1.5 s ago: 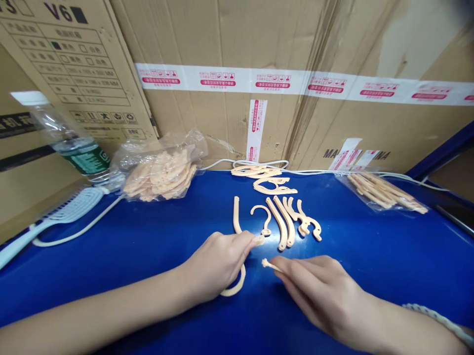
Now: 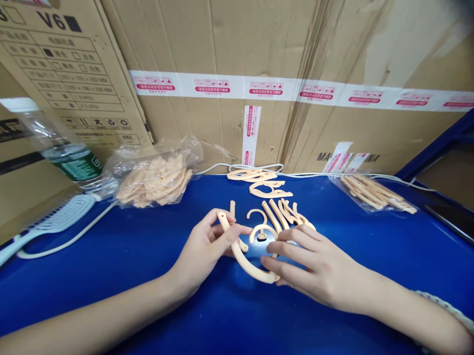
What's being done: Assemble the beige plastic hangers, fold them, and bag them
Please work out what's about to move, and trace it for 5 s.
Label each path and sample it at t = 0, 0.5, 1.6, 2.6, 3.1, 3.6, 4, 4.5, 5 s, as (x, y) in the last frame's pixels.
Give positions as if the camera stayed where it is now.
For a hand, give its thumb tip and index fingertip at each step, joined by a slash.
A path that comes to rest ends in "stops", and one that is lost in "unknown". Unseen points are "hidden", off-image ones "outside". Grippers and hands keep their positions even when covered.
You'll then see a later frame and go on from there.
beige plastic hanger arm: (239, 255) (248, 266) (225, 224) (231, 221) (230, 207) stops
beige plastic hanger hook: (268, 232) (279, 239) (279, 220) (264, 221) (264, 221) (261, 217) (253, 212) stops
left hand: (244, 223)/(235, 224) (265, 279)/(266, 269) (244, 246)/(246, 250) (244, 256)/(246, 247) (246, 250)/(243, 242) (239, 235)/(239, 229) stops
right hand: (278, 271)/(264, 262) (274, 273)/(271, 268) (279, 246)/(271, 241) (297, 216)/(287, 213) (283, 251)/(277, 243) (271, 252)/(261, 241) (264, 248)/(251, 230) (309, 241)/(296, 229) (314, 234)/(301, 224)

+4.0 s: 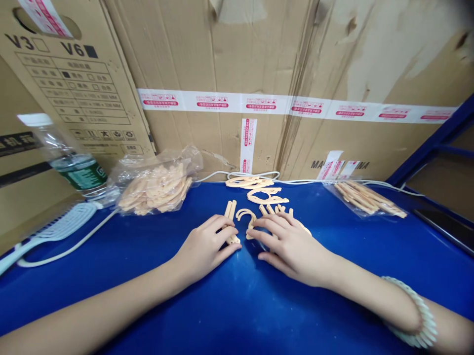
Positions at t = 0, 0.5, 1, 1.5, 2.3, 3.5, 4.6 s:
beige hanger end piece: hidden (293, 219) (303, 218) (310, 228) stops
beige folding hanger body: (267, 196) (267, 196) (267, 196) (267, 196) (267, 197) (259, 283) (251, 262)
beige plastic hanger arm: hidden hidden hidden hidden hidden (269, 298) (278, 254)
beige plastic hanger hook: hidden hidden hidden hidden hidden (263, 277) (255, 249)
left hand: (238, 243)/(239, 236) (238, 242)/(240, 235) (237, 242)/(240, 236) (239, 248)/(241, 237) (241, 251)/(243, 242) (261, 259)/(261, 252) (246, 243)/(244, 255)
right hand: (261, 252)/(249, 235) (304, 245)/(292, 234) (309, 238)/(297, 230) (286, 207)/(278, 194) (274, 195)/(272, 190) (284, 275)/(264, 234) (302, 218)/(305, 220)

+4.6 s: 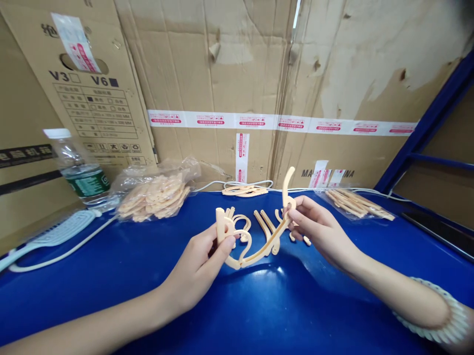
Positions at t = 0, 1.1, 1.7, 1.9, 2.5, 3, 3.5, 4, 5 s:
beige folding hanger body: (241, 251) (236, 313) (235, 319) (232, 317) (233, 336) (221, 301) (224, 303) (222, 307) (224, 276)
beige hanger end piece: (287, 187) (283, 243) (288, 255) (287, 255) (303, 313) (290, 200) (296, 211) (295, 218) (300, 219)
beige plastic hanger arm: (267, 246) hidden hidden hidden hidden hidden hidden hidden (245, 253)
beige plastic hanger hook: (245, 242) hidden hidden hidden hidden hidden hidden hidden (232, 265)
left hand: (237, 235)/(235, 248) (265, 275)/(252, 277) (261, 273)/(264, 278) (261, 273)/(264, 283) (254, 278)/(244, 300) (261, 276)/(257, 283) (263, 280)/(259, 281) (258, 271)/(254, 278) (220, 222)/(248, 236)
right hand: (287, 210)/(291, 215) (265, 264)/(269, 259) (267, 267)/(262, 274) (267, 267)/(263, 276) (269, 284)/(268, 296) (285, 218)/(278, 199) (292, 212)/(290, 209) (293, 219)/(291, 215) (240, 316)/(244, 305)

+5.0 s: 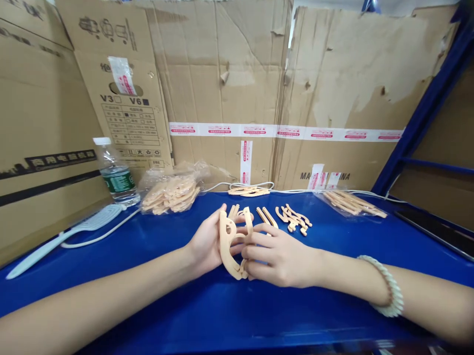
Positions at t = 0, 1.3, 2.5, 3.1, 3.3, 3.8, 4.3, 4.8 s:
beige folding hanger body: (232, 247) (229, 237) (227, 228) (226, 228) (225, 228) (224, 228) (229, 228) (233, 234)
beige plastic hanger arm: (249, 233) (268, 220) (257, 209) (256, 207) (255, 205) (256, 209) stops
beige plastic hanger hook: (238, 240) (245, 225) (242, 219) (242, 218) (241, 217) (240, 217) (246, 219) (254, 231)
left hand: (229, 209)/(251, 219) (236, 221)/(239, 242) (234, 214)/(235, 229) (232, 214)/(233, 230) (231, 214)/(233, 231) (235, 227)/(235, 230) (237, 223)/(239, 223) (240, 226)/(242, 231)
right hand: (244, 272)/(248, 269) (264, 239)/(265, 255) (265, 234)/(254, 240) (261, 235)/(255, 237) (261, 232)/(254, 233) (261, 232)/(255, 234) (265, 234)/(254, 227) (267, 246)/(250, 243)

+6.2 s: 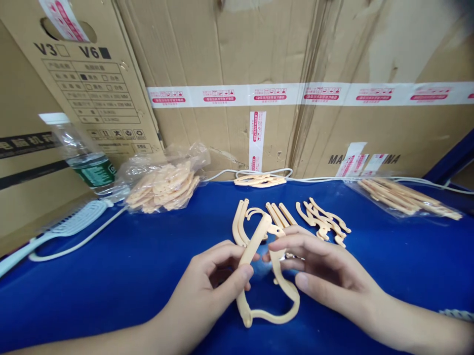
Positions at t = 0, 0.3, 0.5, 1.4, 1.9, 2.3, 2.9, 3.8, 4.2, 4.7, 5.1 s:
beige folding hanger body: (244, 271) (245, 261) (254, 248) (251, 277) (247, 280) (240, 291) (201, 311) (215, 322) (242, 308) (241, 293) (235, 297)
beige hanger end piece: (279, 269) (300, 257) (297, 270) (300, 313) (294, 306) (287, 288) (323, 214) (323, 219) stops
beige plastic hanger hook: (288, 312) (278, 308) (258, 306) (234, 332) (232, 349) (231, 354) (201, 317) (254, 342) (277, 287) (298, 300) (292, 307)
left hand: (256, 266)/(262, 264) (249, 260)/(265, 238) (240, 259)/(267, 233) (251, 273)/(250, 276) (257, 271)/(252, 279) (254, 265)/(250, 289) (247, 239)/(248, 259) (256, 247)/(249, 254) (253, 247)/(241, 246) (270, 312)/(275, 305) (266, 311)/(260, 323)
right hand: (295, 270)/(276, 251) (297, 242)/(294, 234) (291, 254)/(280, 249) (267, 279)/(272, 301) (267, 281)/(266, 302) (289, 306)/(261, 285) (320, 211)/(309, 215) (316, 253)/(285, 251) outside/(260, 316) (277, 331)/(282, 308) (276, 343)/(278, 309)

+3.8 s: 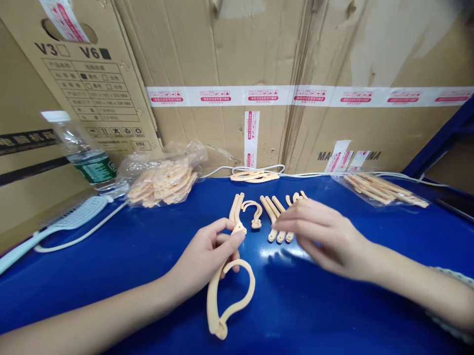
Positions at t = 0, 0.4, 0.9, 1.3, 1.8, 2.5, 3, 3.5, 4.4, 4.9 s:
beige folding hanger body: (216, 279) (237, 267) (236, 252) (231, 257) (229, 243) (225, 211) (223, 205) (225, 195) stops
beige plastic hanger hook: (247, 292) (265, 251) (281, 260) (276, 266) (274, 265) (250, 210) (253, 202) stops
left hand: (250, 228)/(243, 237) (247, 228)/(236, 229) (260, 278)/(266, 274) (258, 279)/(252, 290) (250, 271)/(253, 281) (213, 229)/(231, 234) (236, 244)/(246, 231) (246, 270)/(244, 222) (242, 259)/(243, 213) (242, 254)/(241, 213)
right hand: (299, 231)/(274, 230) (265, 314)/(253, 283) (266, 291)/(271, 277) (265, 299)/(267, 278) (266, 288)/(262, 272) (254, 214)/(251, 220) (276, 223)/(259, 207) (280, 273)/(264, 221) (275, 261)/(258, 210) (268, 253)/(255, 206)

